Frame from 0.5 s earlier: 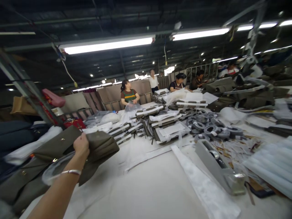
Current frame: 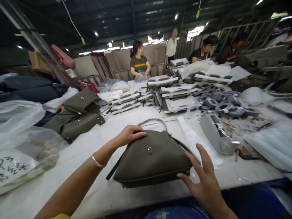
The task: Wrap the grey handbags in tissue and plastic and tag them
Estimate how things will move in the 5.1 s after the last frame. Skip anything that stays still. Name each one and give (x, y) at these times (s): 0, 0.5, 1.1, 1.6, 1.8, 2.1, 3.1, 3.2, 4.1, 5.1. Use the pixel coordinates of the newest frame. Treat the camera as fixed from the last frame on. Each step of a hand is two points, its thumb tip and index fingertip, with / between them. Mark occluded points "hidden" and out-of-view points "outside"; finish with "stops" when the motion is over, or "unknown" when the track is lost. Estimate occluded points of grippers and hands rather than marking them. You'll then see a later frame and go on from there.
grey handbag with gold clasp: (152, 158) (152, 164) (156, 162) (154, 160) (154, 160) (155, 161) (152, 160) stops
white tissue sheet: hidden (90, 162) (90, 162) (90, 162) (90, 164) (96, 157) (149, 153) (149, 153) (151, 159) (152, 159)
left hand: (146, 134)/(144, 136) (144, 202)/(149, 166) (146, 192)/(154, 177) (148, 193)/(153, 177) (148, 184)/(154, 177) (147, 181)/(154, 176) (147, 189)/(153, 175) (147, 189)/(153, 176) (148, 199)/(152, 189) (151, 175)/(152, 163)
right hand: (181, 168)/(187, 151) (169, 183)/(159, 164) (169, 184)/(158, 174) (103, 158)/(106, 145) (104, 156)/(106, 150) (118, 136)/(117, 136) (156, 177)/(145, 166) (159, 174)/(146, 168) (165, 182)/(152, 177) (165, 184)/(153, 165)

